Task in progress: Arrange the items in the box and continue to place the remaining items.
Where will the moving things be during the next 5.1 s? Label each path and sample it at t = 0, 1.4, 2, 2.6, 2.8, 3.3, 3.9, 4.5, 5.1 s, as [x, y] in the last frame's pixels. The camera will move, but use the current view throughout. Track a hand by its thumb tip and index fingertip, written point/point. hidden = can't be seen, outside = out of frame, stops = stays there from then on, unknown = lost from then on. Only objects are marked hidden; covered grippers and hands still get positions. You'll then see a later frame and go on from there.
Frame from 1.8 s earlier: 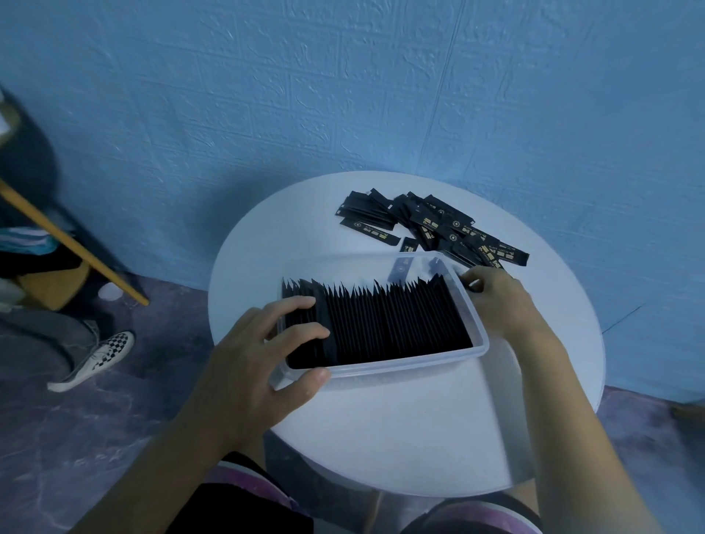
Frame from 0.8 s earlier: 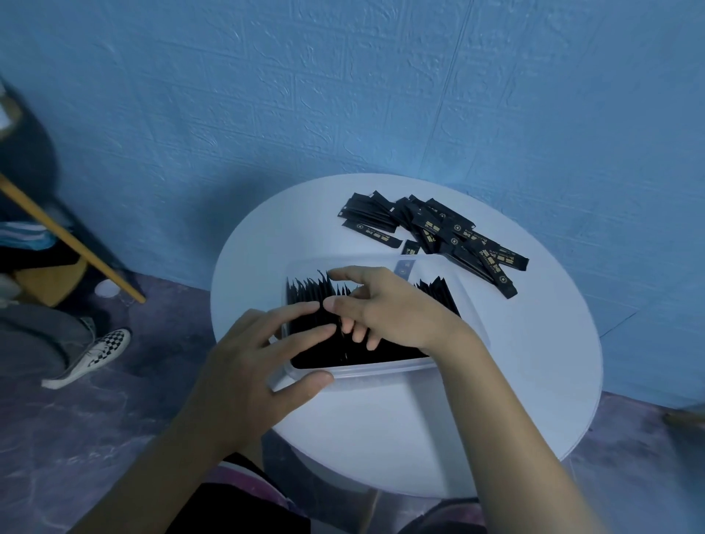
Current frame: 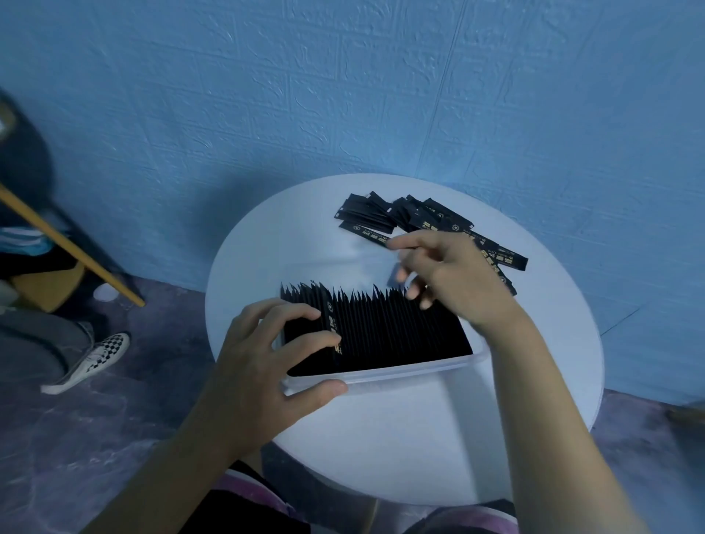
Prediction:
black sachets with gold print: [501, 277] [356, 310] [347, 318] [348, 319] [350, 318] [355, 327] [355, 327] [355, 327] hidden
black sachets with gold print: hidden [459, 274] [459, 274] [459, 274] [459, 274] [460, 272] [461, 270] [355, 299] [346, 296]
left hand: [341, 374]/[333, 337] [347, 370]/[335, 335] [347, 368]/[340, 327] [355, 369]/[353, 324] [359, 374]/[350, 328] [355, 372]/[343, 338] [352, 372]/[340, 341] [351, 374]/[342, 335] [352, 374]/[341, 330]
right hand: [406, 256]/[391, 248] [367, 311]/[364, 309] [347, 300]/[344, 284] [345, 302]/[337, 276] [356, 306]/[344, 286] [458, 245]/[447, 242] [448, 276]/[450, 272] [348, 315]/[371, 313] [341, 297]/[347, 268]

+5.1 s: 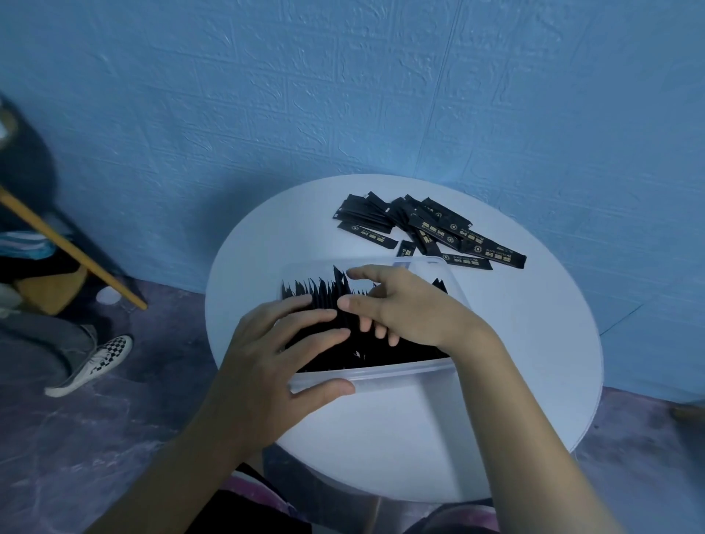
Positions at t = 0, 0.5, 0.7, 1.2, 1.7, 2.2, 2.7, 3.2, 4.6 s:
black sachets with gold print: [343, 295] [346, 296] [349, 296] [344, 301] [344, 305] [337, 311] stops
black sachets with gold print: [466, 262] [466, 262] [466, 262] [466, 262] [466, 262] [466, 262] [456, 269] [406, 250] [419, 262]
left hand: [350, 372]/[338, 329] [350, 369]/[346, 327] [349, 371]/[341, 330] [350, 371]/[347, 325] [357, 375]/[354, 328] [345, 374]/[340, 337] [341, 375]/[338, 338] [335, 377]/[333, 339] [351, 370]/[343, 335]
right hand: [338, 296]/[345, 267] [344, 303]/[338, 271] [342, 300]/[341, 273] [346, 302]/[339, 269] [357, 313]/[348, 278] [463, 251]/[452, 241] [450, 282]/[454, 276] [402, 274]/[400, 261] [402, 251]/[425, 267]

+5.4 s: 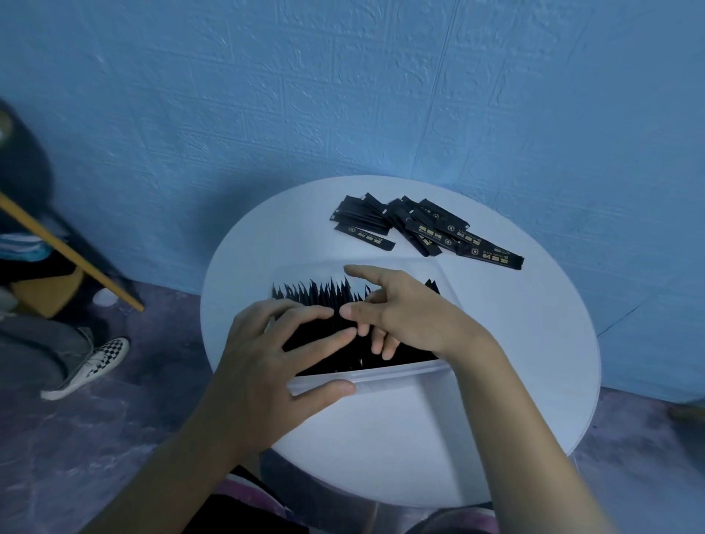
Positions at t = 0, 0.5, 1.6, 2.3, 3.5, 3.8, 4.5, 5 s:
black sachets with gold print: [497, 255] [497, 255] [469, 271] [456, 260] [456, 272] [461, 233] [369, 300] [366, 301]
left hand: [350, 375]/[344, 328] [361, 374]/[359, 329] [365, 369]/[355, 338] [364, 369]/[356, 338] [364, 369]/[356, 339] [365, 368]/[355, 338] [368, 368]/[359, 325] [365, 369]/[359, 331]
right hand: [342, 308]/[344, 267] [349, 301]/[344, 281] [467, 281]/[460, 272] [450, 260]/[459, 255] [439, 266]/[459, 266] [446, 230]/[459, 226] [356, 298]/[365, 273] [360, 316]/[357, 280]

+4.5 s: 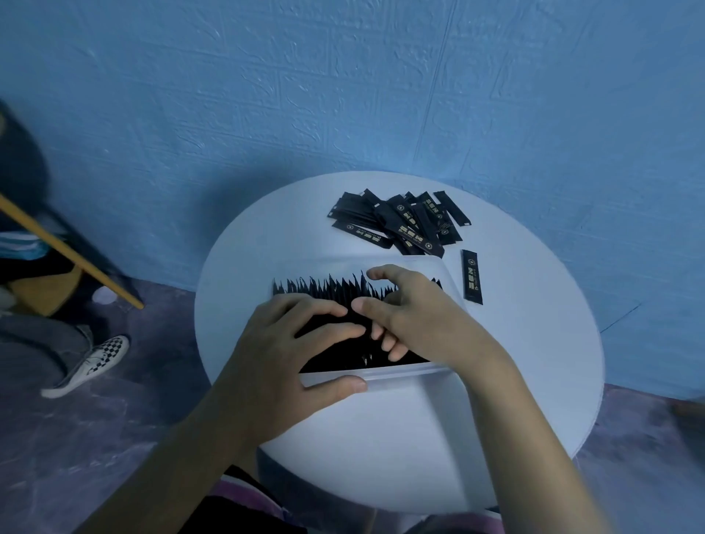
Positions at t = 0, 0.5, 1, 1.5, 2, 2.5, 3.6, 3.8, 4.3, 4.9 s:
black sachet with gold print: [471, 276] [471, 276] [471, 276] [471, 276] [471, 276] [471, 276] [471, 276] [471, 276] [472, 276] [430, 239]
left hand: [363, 372]/[354, 327] [361, 373]/[355, 333] [351, 369]/[352, 331] [357, 365]/[348, 321] [354, 363]/[342, 319] [355, 365]/[342, 321] [361, 373]/[360, 323] [361, 370]/[355, 330] stops
right hand: [352, 299]/[362, 273] [356, 318]/[354, 280] [358, 321]/[354, 279] [354, 307]/[355, 274] [353, 309]/[353, 272] [355, 311]/[356, 287] [374, 311]/[356, 293] [373, 308]/[358, 292] [474, 256]/[476, 255] [427, 242]/[436, 253]

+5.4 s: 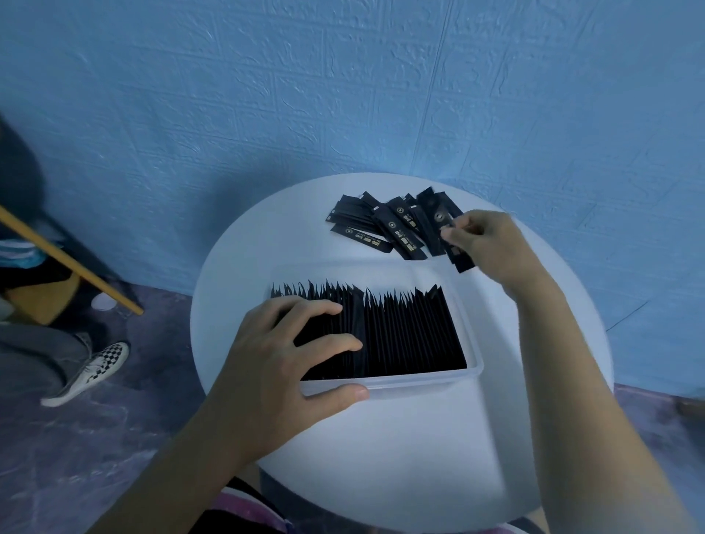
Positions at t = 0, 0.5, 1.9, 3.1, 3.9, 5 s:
clear plastic box of black sachets: [370, 326] [370, 326] [372, 326] [356, 318] [361, 308] [367, 297]
black sachet with gold print: [449, 233] [367, 297] [368, 310] [350, 313] hidden hidden
black sachets with gold print: [400, 233] [400, 233] [400, 233] [394, 227] [405, 225] [372, 280]
left hand: [360, 384]/[353, 345] [363, 382]/[355, 339] [361, 382]/[360, 330] [357, 379]/[350, 339] [362, 367]/[355, 328] [373, 351]/[364, 311]
right hand: [441, 230]/[452, 239] [355, 304]/[384, 317] [356, 311]/[356, 273] [400, 237]/[408, 227] [409, 259]/[415, 247] [366, 293]/[369, 270]

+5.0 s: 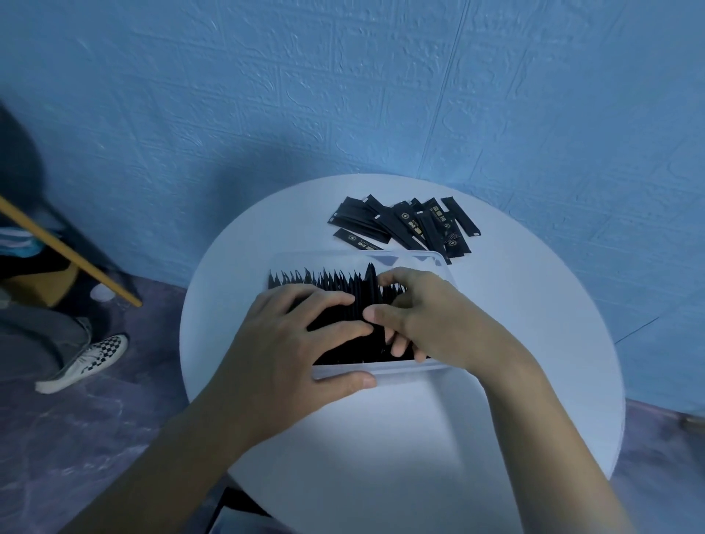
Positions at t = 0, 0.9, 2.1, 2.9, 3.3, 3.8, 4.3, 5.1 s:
black sachets with gold print: [411, 225] [411, 225] [419, 232] [442, 207] [382, 290] [381, 297] [375, 302] [368, 309]
right hand: [366, 308]/[370, 282] [376, 310]/[373, 270] [430, 234]/[434, 234] [441, 203]/[452, 212] [373, 299]/[379, 265] [375, 309]/[381, 255] [378, 314]/[377, 268] [392, 277]/[386, 261]

